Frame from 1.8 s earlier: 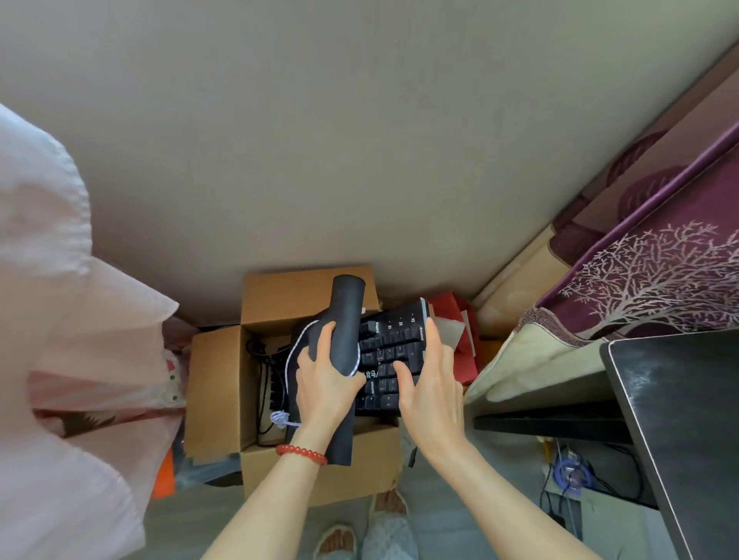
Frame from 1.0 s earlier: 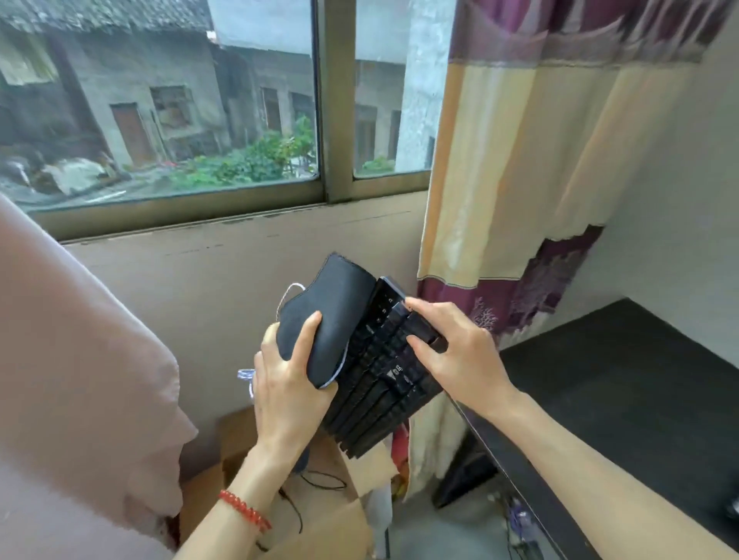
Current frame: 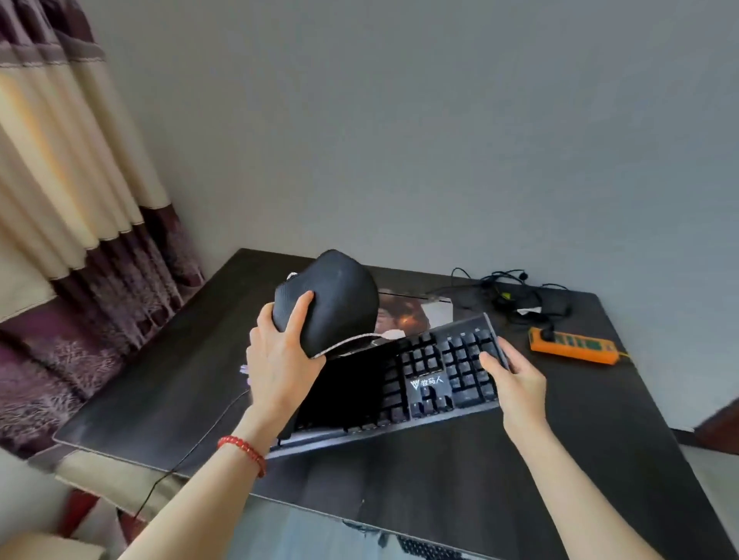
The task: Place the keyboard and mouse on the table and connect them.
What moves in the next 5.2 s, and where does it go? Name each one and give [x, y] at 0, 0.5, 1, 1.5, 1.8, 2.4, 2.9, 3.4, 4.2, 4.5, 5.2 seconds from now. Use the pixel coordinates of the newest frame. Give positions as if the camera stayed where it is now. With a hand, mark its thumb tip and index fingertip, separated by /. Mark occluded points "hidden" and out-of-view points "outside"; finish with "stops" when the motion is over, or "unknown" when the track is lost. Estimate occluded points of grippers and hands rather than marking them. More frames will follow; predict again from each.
black wired keyboard: [375, 390] [376, 424] [364, 430] stops
black mouse pad with green pattern: [327, 309] [375, 327] [388, 335] [403, 394] [405, 408] [402, 420] [404, 424] [404, 424] [480, 431] [558, 459] [586, 459]
white wired mouse: hidden hidden hidden hidden [437, 414] [427, 435] [448, 418] [455, 403] [448, 339] [504, 333] [545, 354]
left hand: [321, 352]/[308, 291] [369, 369]/[362, 320] [382, 383]/[379, 331] [424, 457]/[453, 409] [432, 472]/[446, 425] [390, 437]/[393, 407] [383, 416]/[387, 386] [440, 416]/[459, 362] [446, 358]/[436, 326] [503, 352]/[494, 322] [542, 374]/[535, 340]
right hand: [480, 356]/[492, 335] [482, 437]/[499, 425] [477, 388]/[487, 374] [468, 389]/[479, 389] [492, 436]/[506, 428] [462, 437]/[473, 444] [436, 419]/[475, 400] [450, 424]/[478, 381] [565, 429]/[562, 411] [615, 408]/[602, 389] [609, 386]/[618, 356]

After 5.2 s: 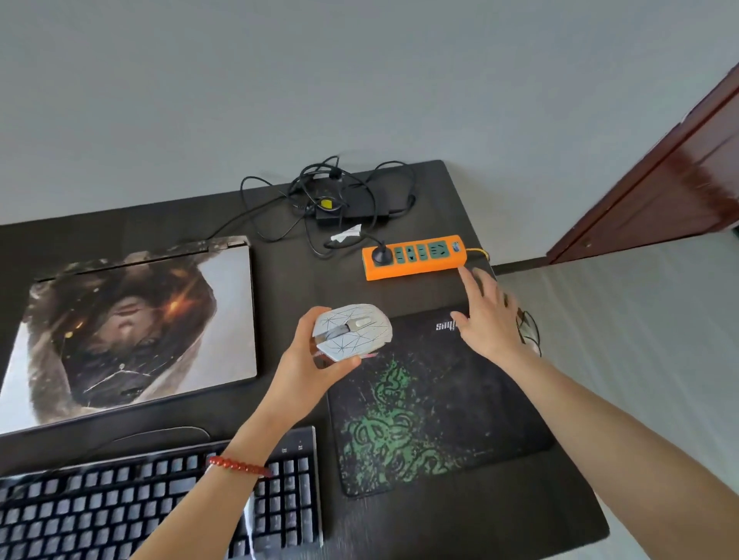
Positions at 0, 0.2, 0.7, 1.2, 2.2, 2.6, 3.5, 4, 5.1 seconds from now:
black wired keyboard: [139, 514] [139, 514] [139, 514] [139, 514] [149, 512] [128, 537] [155, 494] stops
white wired mouse: [352, 331] [387, 346] [436, 369] [446, 374] stops
left hand: [356, 360]/[337, 312] [381, 373]/[381, 327] [320, 385]/[324, 360] [207, 461]/[195, 427] [214, 500]/[201, 431] [209, 444]/[195, 398] [231, 292]/[225, 274] stops
right hand: [454, 312]/[462, 268] [398, 386]/[397, 305] [427, 389]/[455, 351] [259, 465]/[235, 432] [299, 409]/[299, 394] [319, 304]/[328, 285] [280, 301]/[274, 299] [284, 312]/[276, 310] [282, 305]/[278, 304]

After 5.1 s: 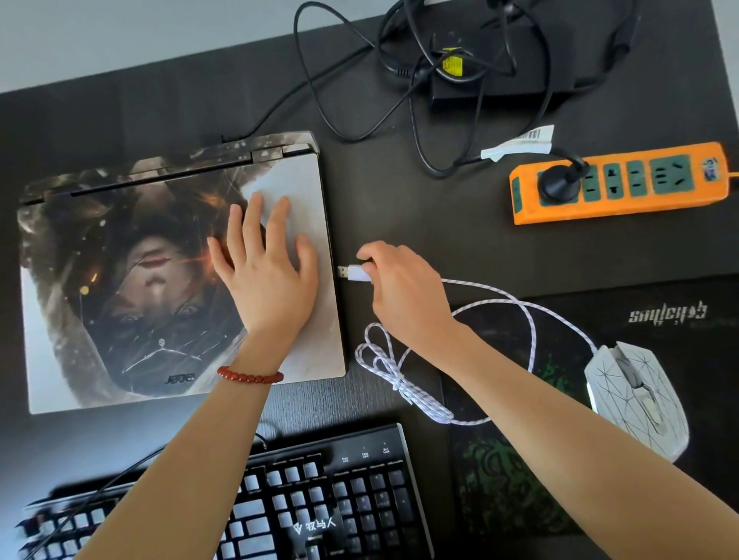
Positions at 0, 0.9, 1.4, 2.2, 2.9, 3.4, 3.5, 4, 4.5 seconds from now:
black wired keyboard: [231, 514] [231, 514] [231, 514] [202, 557] outside outside stops
left hand: [295, 240]/[280, 204] [296, 240]/[281, 205] [297, 241]/[284, 206] [65, 542]/[48, 500] [18, 551]/[9, 531] outside outside outside outside
right hand: [373, 261]/[365, 256] [368, 265]/[355, 261] [362, 267]/[351, 261] outside/[123, 514] [140, 542]/[126, 490] outside outside outside outside

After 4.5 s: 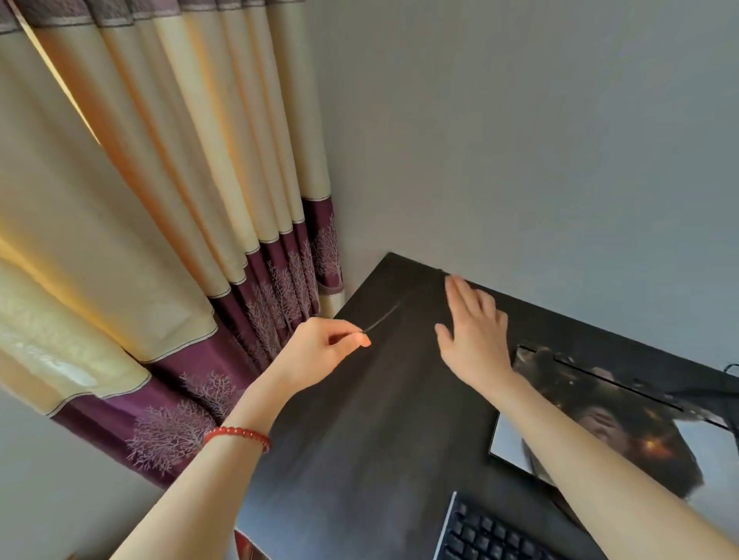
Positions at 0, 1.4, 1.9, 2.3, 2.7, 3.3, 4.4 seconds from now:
left hand: [361, 333]/[369, 341] [375, 290]/[370, 264] [390, 311]/[401, 311] [426, 351]/[438, 353] [410, 387]/[419, 386] [440, 387]/[439, 383] [470, 377]/[474, 377]
right hand: [442, 324]/[452, 279] [502, 364]/[484, 359] [465, 422]/[468, 414] [472, 357]/[466, 376] [519, 345]/[514, 349] [535, 397]/[525, 385] [509, 433]/[508, 417]

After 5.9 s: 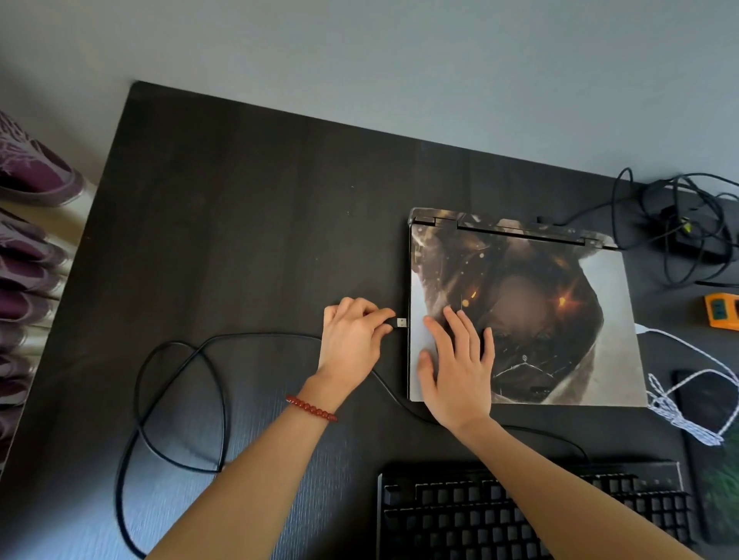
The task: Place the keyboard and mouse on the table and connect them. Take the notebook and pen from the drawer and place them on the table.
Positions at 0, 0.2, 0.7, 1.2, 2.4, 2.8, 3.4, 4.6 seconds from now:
left hand: [382, 328]/[389, 315] [383, 326]/[390, 314] [387, 311]/[394, 300] [387, 312]/[396, 299] [399, 315]/[398, 282] [493, 374]/[490, 328] outside unknown
right hand: [427, 351]/[430, 323] [428, 350]/[430, 323] [428, 350]/[430, 323] [427, 350]/[431, 321] [429, 356]/[424, 318] [557, 405]/[541, 369] outside unknown

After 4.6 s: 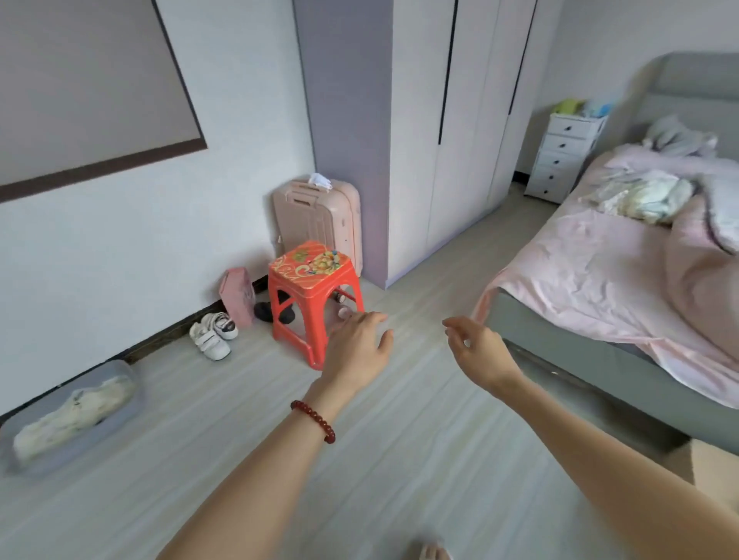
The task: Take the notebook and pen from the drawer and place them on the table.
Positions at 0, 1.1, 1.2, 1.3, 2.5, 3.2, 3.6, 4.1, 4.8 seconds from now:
left hand: [388, 329]/[384, 316] [469, 122]/[470, 122] [485, 120]/[486, 120] [496, 118]/[497, 119] [567, 97]/[568, 97] [565, 122]/[569, 118] [563, 125]/[565, 123] [559, 127]/[561, 126] [555, 134]/[554, 135]
right hand: [450, 331]/[441, 324] [500, 132]/[498, 134] [514, 130]/[512, 132] [525, 128]/[523, 131] [589, 99]/[588, 100] [578, 126]/[579, 120] [577, 128]/[577, 125] [570, 130]/[570, 128] [576, 130]/[576, 132]

